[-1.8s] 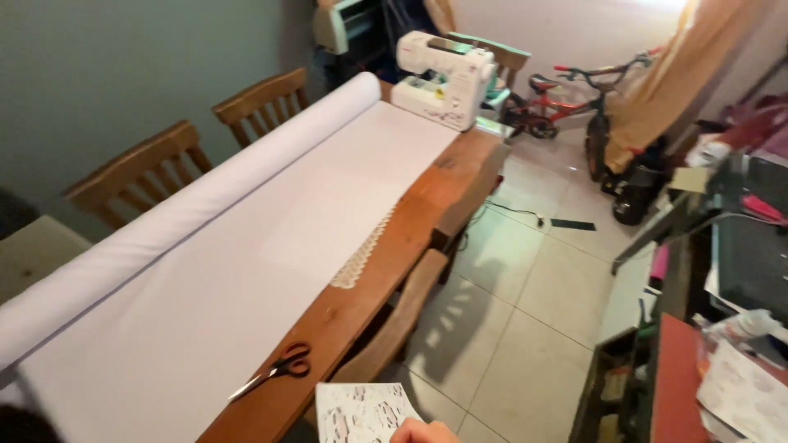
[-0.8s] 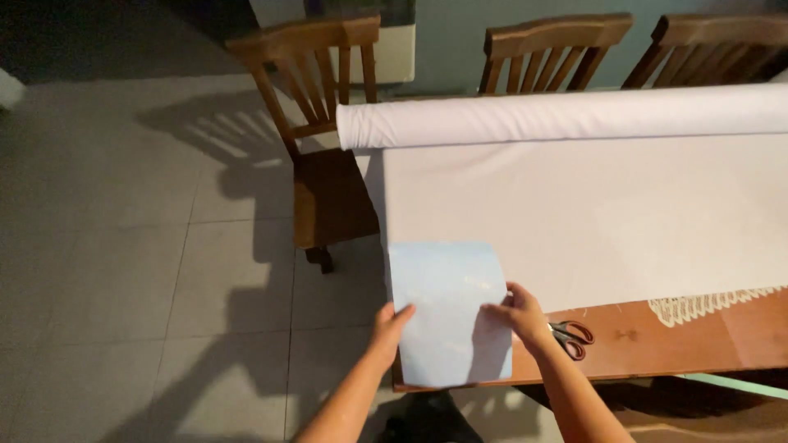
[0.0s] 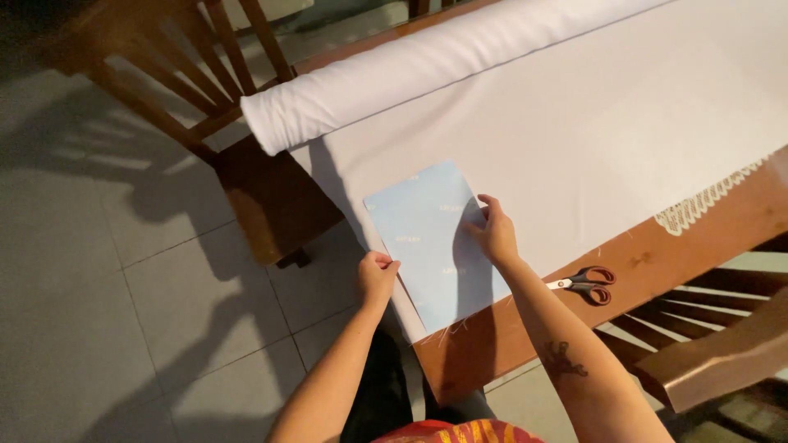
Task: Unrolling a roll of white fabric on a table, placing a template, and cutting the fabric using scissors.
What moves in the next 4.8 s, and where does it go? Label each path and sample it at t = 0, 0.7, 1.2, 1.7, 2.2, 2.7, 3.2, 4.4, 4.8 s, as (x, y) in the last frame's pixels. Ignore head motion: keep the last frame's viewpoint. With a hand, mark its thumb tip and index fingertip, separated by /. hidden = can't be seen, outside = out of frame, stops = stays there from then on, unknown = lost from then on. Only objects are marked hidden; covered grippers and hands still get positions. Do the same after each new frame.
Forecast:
roll of white fabric: (529, 135) (526, 151) (523, 133) (512, 134) (508, 138) (523, 143) (532, 129) (536, 139) (525, 132)
left hand: (396, 265)/(389, 263) (392, 260)/(374, 252) (369, 281)/(387, 279) (362, 304)/(367, 298) (358, 306)/(362, 301) (367, 311)/(366, 299) (369, 286)/(383, 286) (326, 205)/(334, 206) (313, 206)/(320, 206)
right hand: (467, 230)/(481, 200) (467, 229)/(480, 204) (472, 226)/(475, 212) (466, 218)/(473, 203) (464, 214)/(471, 199) (567, 257)/(574, 246) (611, 299)/(604, 286) unknown

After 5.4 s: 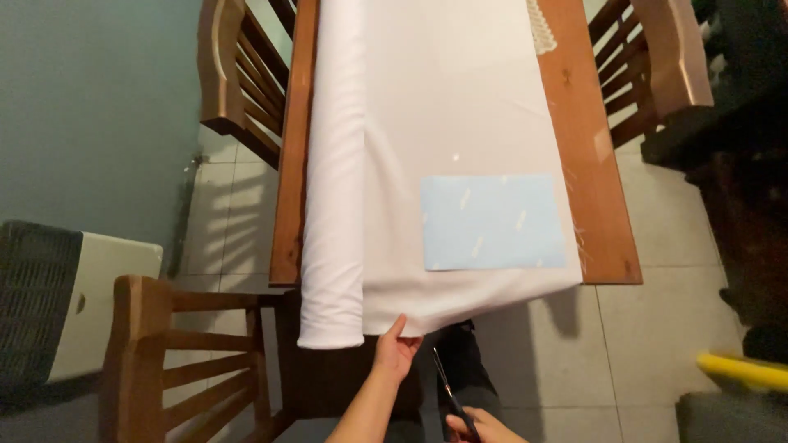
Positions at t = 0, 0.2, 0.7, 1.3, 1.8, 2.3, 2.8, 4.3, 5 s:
black and red scissors: (454, 404) (427, 382) (421, 378) (419, 378) (419, 381) (421, 381) (423, 377) (421, 357) (421, 346)
roll of white fabric: (425, 141) (425, 150) (423, 159) (416, 165) stops
left hand: (405, 316)/(403, 311) (416, 325)/(413, 324) (415, 330)/(413, 332) (416, 332)/(414, 340) stops
right hand: (445, 418)/(455, 433) (421, 398)/(424, 413) (408, 387)/(415, 401) (406, 386)/(415, 404) (404, 386)/(413, 410) (405, 386)/(417, 409) (406, 383)/(417, 407) (404, 369)/(410, 385) (405, 364)/(410, 377)

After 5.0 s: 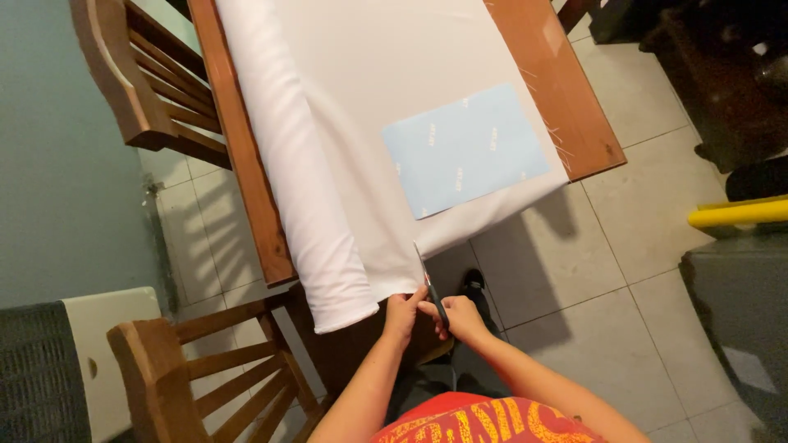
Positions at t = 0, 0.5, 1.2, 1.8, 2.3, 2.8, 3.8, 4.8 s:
black and red scissors: (433, 290) (432, 286) (425, 279) (422, 269) (419, 264) (413, 254) (406, 233) (402, 220)
roll of white fabric: (367, 117) (367, 114) (367, 114) (369, 117) (368, 117) (364, 106) (367, 99) (367, 100)
right hand: (425, 313)/(433, 323) (427, 310)/(432, 320) (419, 302)/(423, 308) (416, 292)/(420, 300) (413, 283)/(411, 295) (397, 266)/(417, 283) (391, 248)/(410, 266) (384, 231)/(402, 250)

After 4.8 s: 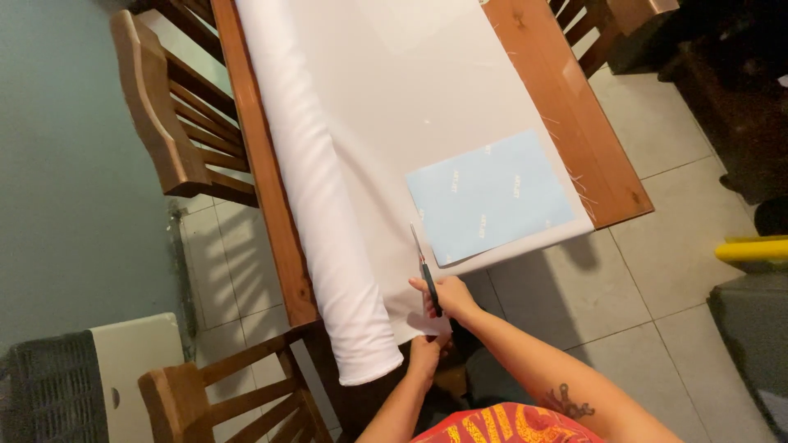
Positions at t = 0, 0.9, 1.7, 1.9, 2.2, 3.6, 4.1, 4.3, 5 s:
black and red scissors: (426, 271) (421, 258) (418, 253) (417, 247) (416, 245) (410, 237) (407, 230) (407, 229) (402, 221)
right hand: (408, 281)/(426, 301) (404, 270)/(421, 295) (403, 264)/(420, 287) (399, 258)/(417, 280) (399, 257)/(417, 278) (395, 249)/(414, 269) (391, 242)/(412, 261) (392, 242)/(411, 262) (386, 233)/(406, 253)

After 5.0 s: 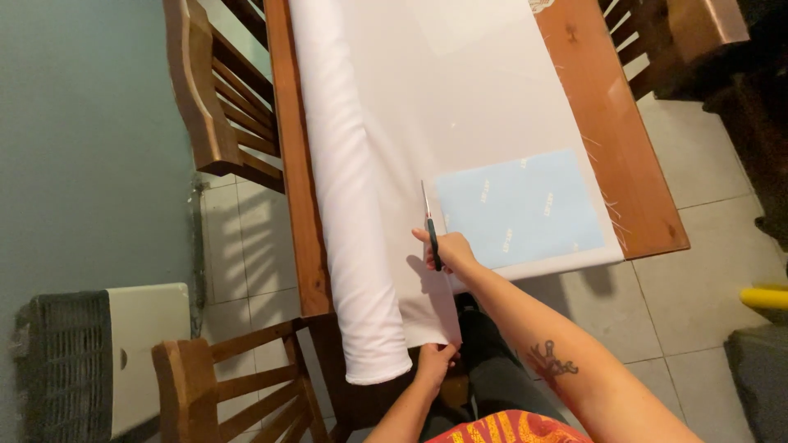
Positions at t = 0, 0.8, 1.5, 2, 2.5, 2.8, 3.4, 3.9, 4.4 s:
black and red scissors: (430, 224) (427, 216) (422, 204) (420, 196) (418, 188) (417, 188) (414, 178) (411, 169) (410, 161)
roll of white fabric: (427, 151) (424, 147) (418, 142) (416, 138) (414, 131) (413, 122) (412, 115) stops
right hand: (412, 234)/(430, 257) (409, 226)/(424, 252) (403, 212)/(421, 234) (402, 204)/(422, 224) (400, 198)/(422, 217) (402, 199)/(419, 219) (397, 187)/(415, 208) (395, 177)/(414, 197) (391, 168)/(410, 190)

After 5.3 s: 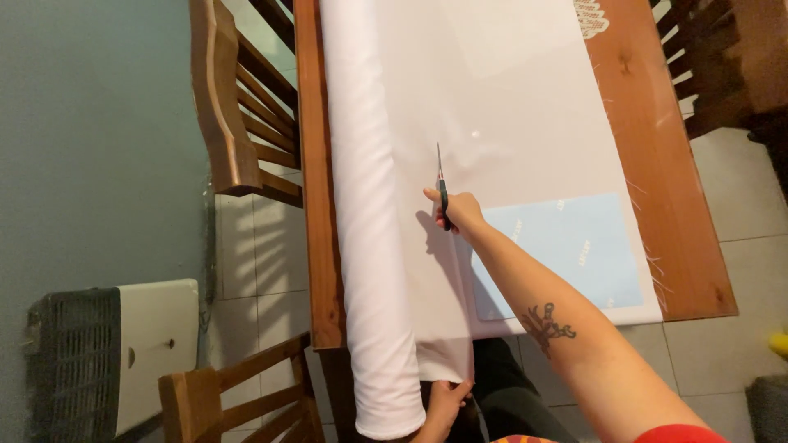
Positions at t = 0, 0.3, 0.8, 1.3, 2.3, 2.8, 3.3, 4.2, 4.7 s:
black and red scissors: (442, 186) (441, 180) (441, 176) (439, 169) (534, 408) (519, 418) (671, 325) (531, 201) (460, 167)
roll of white fabric: (459, 160) (459, 159) (459, 157) (457, 155) (461, 102) stops
right hand: (424, 194)/(440, 217) (421, 185)/(437, 209) (423, 185)/(441, 207) (422, 177)/(439, 199) (524, 430)/(554, 442) outside (644, 340)/(677, 358) (527, 210)/(530, 239) (449, 172)/(461, 201)

